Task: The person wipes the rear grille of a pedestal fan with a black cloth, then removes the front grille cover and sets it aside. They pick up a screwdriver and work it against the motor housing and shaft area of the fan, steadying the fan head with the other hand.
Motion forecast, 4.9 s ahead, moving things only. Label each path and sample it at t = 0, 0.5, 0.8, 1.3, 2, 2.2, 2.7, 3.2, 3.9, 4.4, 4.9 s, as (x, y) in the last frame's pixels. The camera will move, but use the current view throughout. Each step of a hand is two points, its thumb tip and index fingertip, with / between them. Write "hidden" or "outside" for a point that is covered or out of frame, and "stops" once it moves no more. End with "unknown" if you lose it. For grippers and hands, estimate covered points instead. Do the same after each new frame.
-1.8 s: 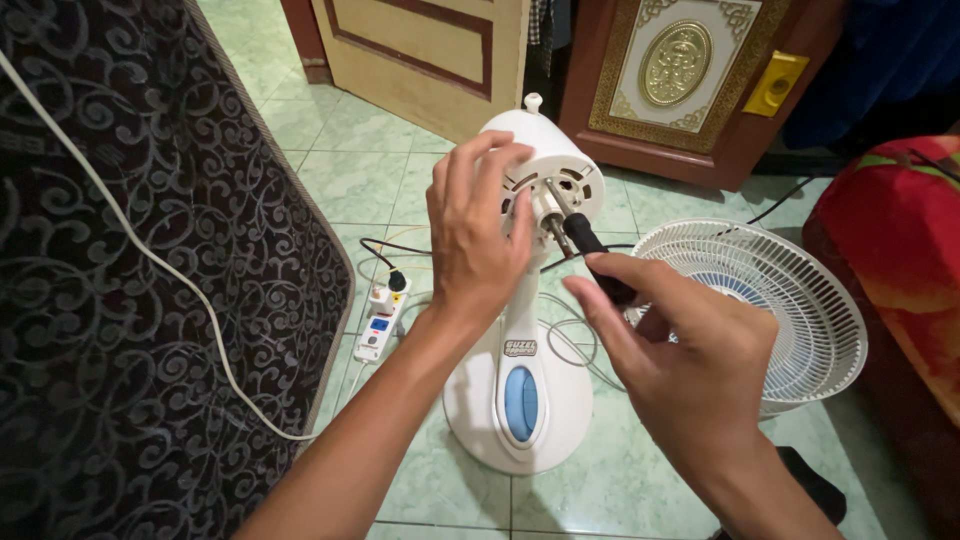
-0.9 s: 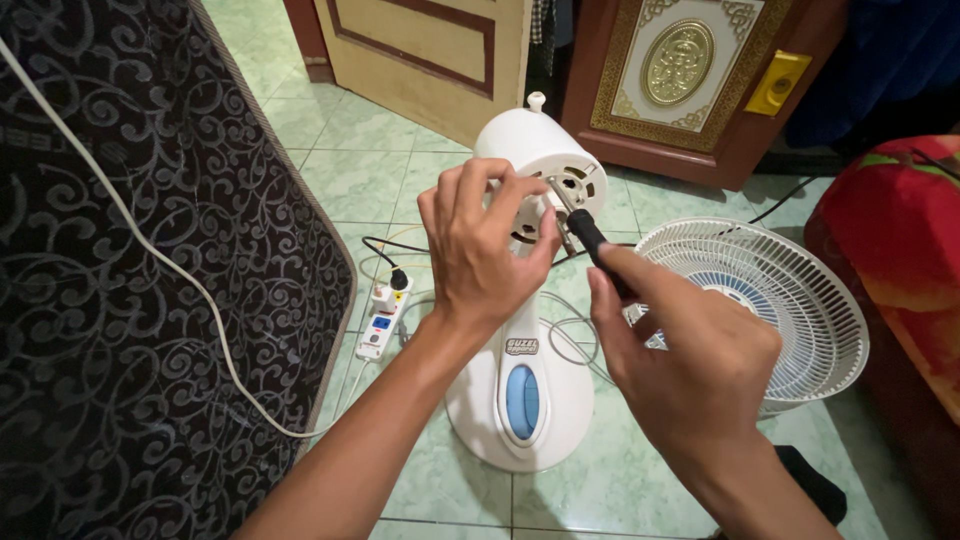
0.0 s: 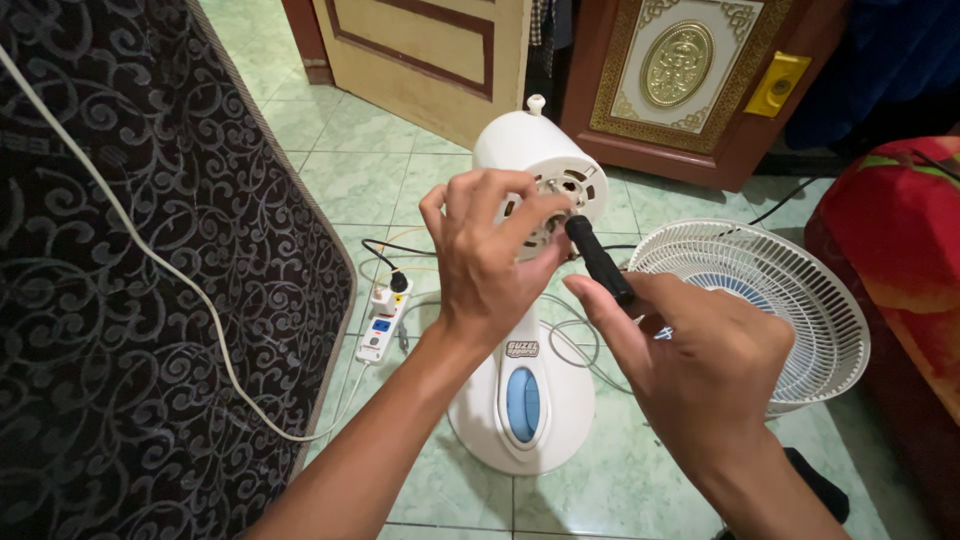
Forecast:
left hand: (559, 233)/(564, 203) (564, 242)/(572, 204) (605, 290)/(585, 250) (598, 296)/(602, 246) (607, 295)/(613, 240) (616, 295)/(605, 248) (614, 294)/(608, 236) (604, 287)/(610, 245) (616, 287)/(630, 232) (602, 287)/(616, 244) (605, 281)/(618, 242)
right hand: (580, 291)/(624, 287) (596, 302)/(631, 276) (594, 298)/(638, 298) (597, 310)/(632, 280) (606, 308)/(638, 271) (599, 304)/(640, 278) (606, 304)/(649, 280) (614, 305)/(649, 272) (606, 293)/(651, 272) (610, 304)/(643, 267) (608, 300)/(657, 263)

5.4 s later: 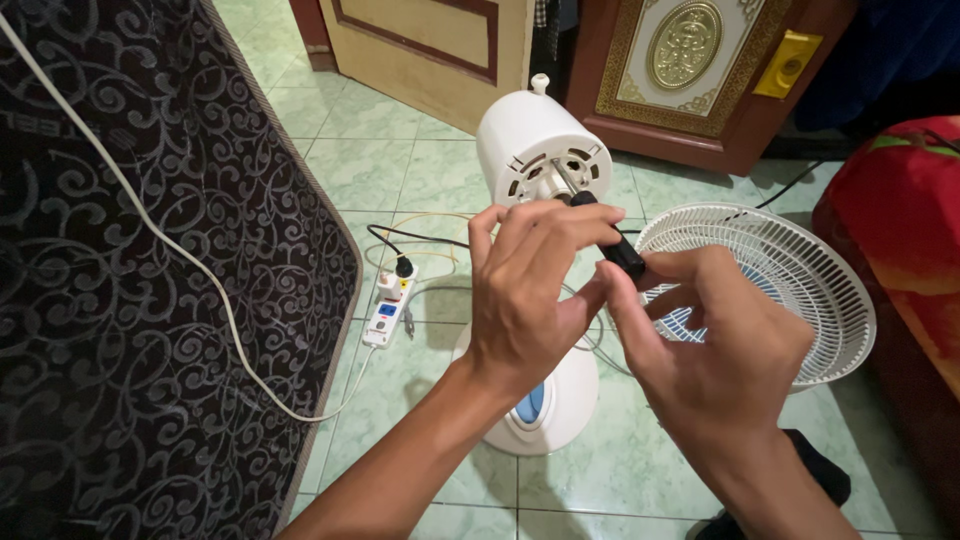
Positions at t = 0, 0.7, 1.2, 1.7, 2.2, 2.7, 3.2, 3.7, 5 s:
black-handled screwdriver: (586, 202) (586, 200) (583, 213) (582, 215) (583, 214) (582, 214) (681, 273) (714, 421) (730, 414)
left hand: (615, 265)/(608, 231) (604, 266)/(607, 226) (532, 167)/(536, 120) (532, 167)/(537, 126) (541, 171)/(540, 129) (542, 173)/(541, 127) (550, 277)/(547, 267) (629, 433)/(635, 414) (628, 375)/(633, 375)
right hand: (604, 277)/(651, 259) (605, 287)/(640, 246) (593, 263)/(609, 218) (586, 263)/(611, 230) (582, 257)/(601, 223) (579, 252)/(600, 221) (700, 291)/(713, 267) (731, 424)/(727, 421) (776, 419)/(752, 416)

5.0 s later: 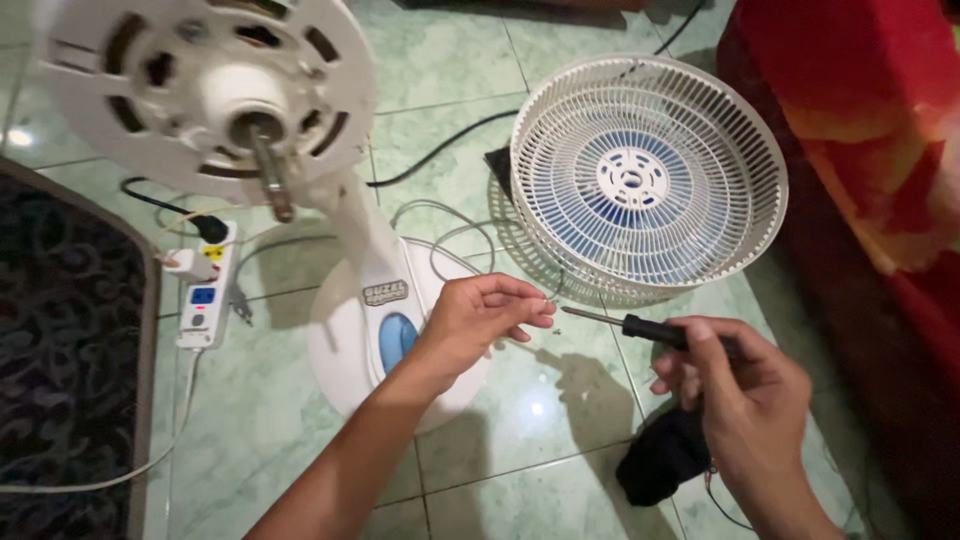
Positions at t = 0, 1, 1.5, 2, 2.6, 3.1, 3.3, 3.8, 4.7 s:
black-handled screwdriver: (645, 328) (614, 312) (491, 284) (472, 277) (487, 259) (484, 228) (486, 227) (486, 221) (490, 217)
white pedestal fan: (210, 83) (210, 83) (210, 83) (210, 83) (210, 83) (392, 12) (396, 10) (403, 14) (406, 11)
small metal screw: (550, 303) (506, 285) (417, 216) (396, 194) (401, 168) (387, 138) (391, 137) (396, 140) (393, 131)
left hand: (532, 306)/(539, 302) (484, 283)/(503, 272) (397, 219)/(432, 214) (377, 205)/(423, 197) (370, 187)/(388, 199) (363, 144)/(278, 102) (365, 140)/(278, 92) (364, 136)/(313, 105) (364, 133)/(307, 91)
right hand: (693, 326)/(668, 324) (681, 316)/(644, 305) (508, 311)/(504, 265) (475, 309)/(477, 256) (495, 293)/(492, 248) (493, 255)/(484, 219) (493, 251)/(486, 217) (494, 245)/(487, 213) (501, 240)/(490, 210)

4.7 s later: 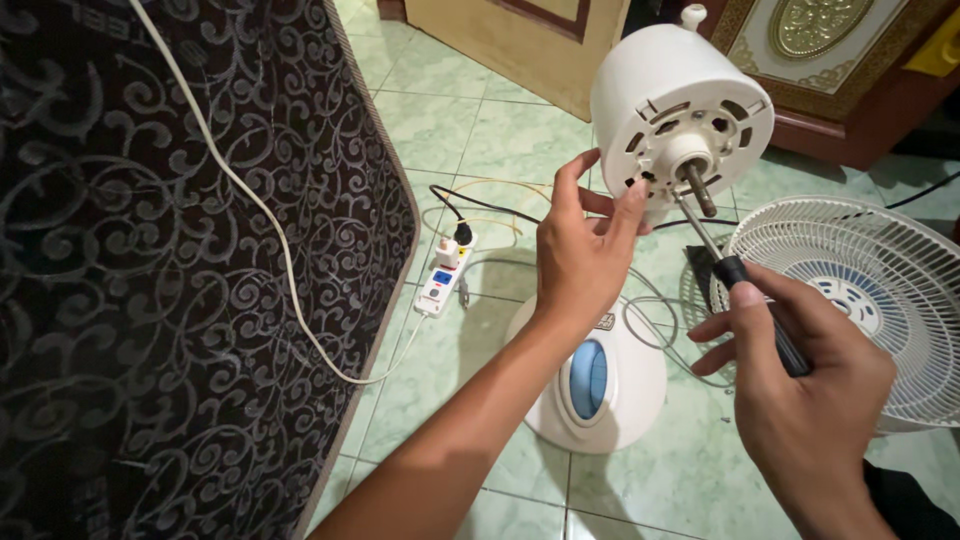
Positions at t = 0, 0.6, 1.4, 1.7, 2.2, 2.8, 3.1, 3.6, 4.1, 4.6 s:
black-handled screwdriver: (730, 273) (700, 269) (704, 259) (715, 265) (721, 203) (721, 174) (711, 173) (715, 174) (713, 171) (708, 178)
white pedestal fan: (681, 118) (676, 117) (650, 119) (662, 120) (661, 76) (674, 55) (671, 52) (680, 47) stops
small metal screw: (675, 192) (655, 195) (658, 188) (667, 197) (674, 142) (680, 114) (671, 115) (673, 116) (673, 112) (667, 118)
left hand: (641, 189)/(599, 153) (619, 187)/(585, 157) (619, 228)/(568, 170) (649, 205)/(563, 141) (652, 162)/(619, 128) (664, 129)/(595, 87) (665, 128)/(603, 80) (712, 121)/(601, 72) (704, 128)/(598, 72) (710, 130)/(577, 81)
right hand: (739, 292)/(729, 269) (702, 289)/(699, 260) (705, 278)/(701, 254) (719, 287)/(712, 261) (726, 219)/(714, 205) (729, 188)/(717, 179) (718, 186)/(707, 178) (720, 188)/(708, 178) (718, 184)/(706, 174) (713, 191)/(702, 179)

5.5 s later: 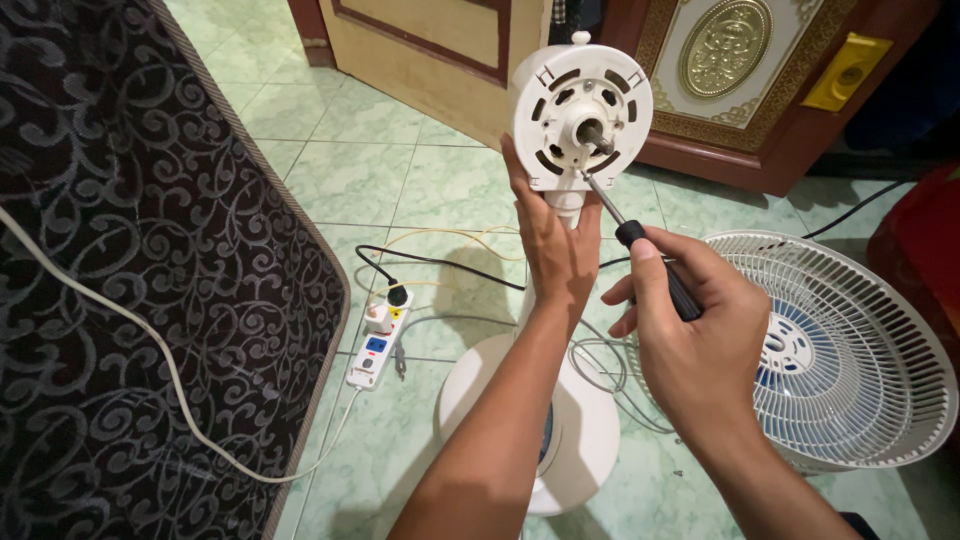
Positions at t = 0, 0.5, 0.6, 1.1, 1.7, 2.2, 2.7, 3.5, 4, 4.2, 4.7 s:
left hand: (600, 184)/(503, 139) (600, 189)/(501, 141) (614, 191)/(502, 147) (621, 188)/(501, 140) (620, 192)/(502, 142) (624, 198)/(506, 146) (623, 201)/(506, 147) (626, 208)/(503, 157) (588, 216)/(511, 156) (586, 220)/(508, 159) (589, 226)/(511, 162)

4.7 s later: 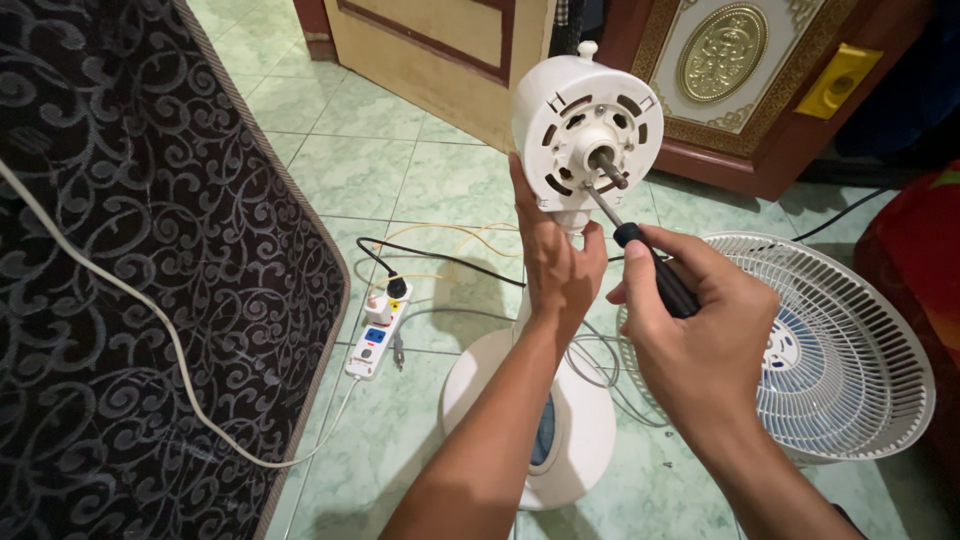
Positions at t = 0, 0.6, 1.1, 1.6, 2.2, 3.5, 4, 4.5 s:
black-handled screwdriver: (629, 235) (615, 266) (614, 296) (608, 300) (602, 311) (603, 301) (594, 300) (594, 299)
white pedestal fan: (588, 132) (582, 155) (579, 179) stops
small metal screw: (586, 185) (576, 212) hidden hidden hidden hidden hidden hidden
left hand: (587, 223)/(513, 158) (585, 238)/(510, 177) (574, 252)/(546, 213) (571, 286)/(490, 246) (600, 284)/(630, 304) (597, 288)/(629, 312) (599, 301)/(604, 320) (601, 310)/(617, 332)
right hand: (630, 251)/(632, 232) (615, 282)/(621, 255) (613, 312)/(616, 283) (602, 317)/(615, 285) (580, 336)/(638, 305) (610, 381)/(651, 355) (600, 392)/(631, 365) (595, 407)/(639, 376)

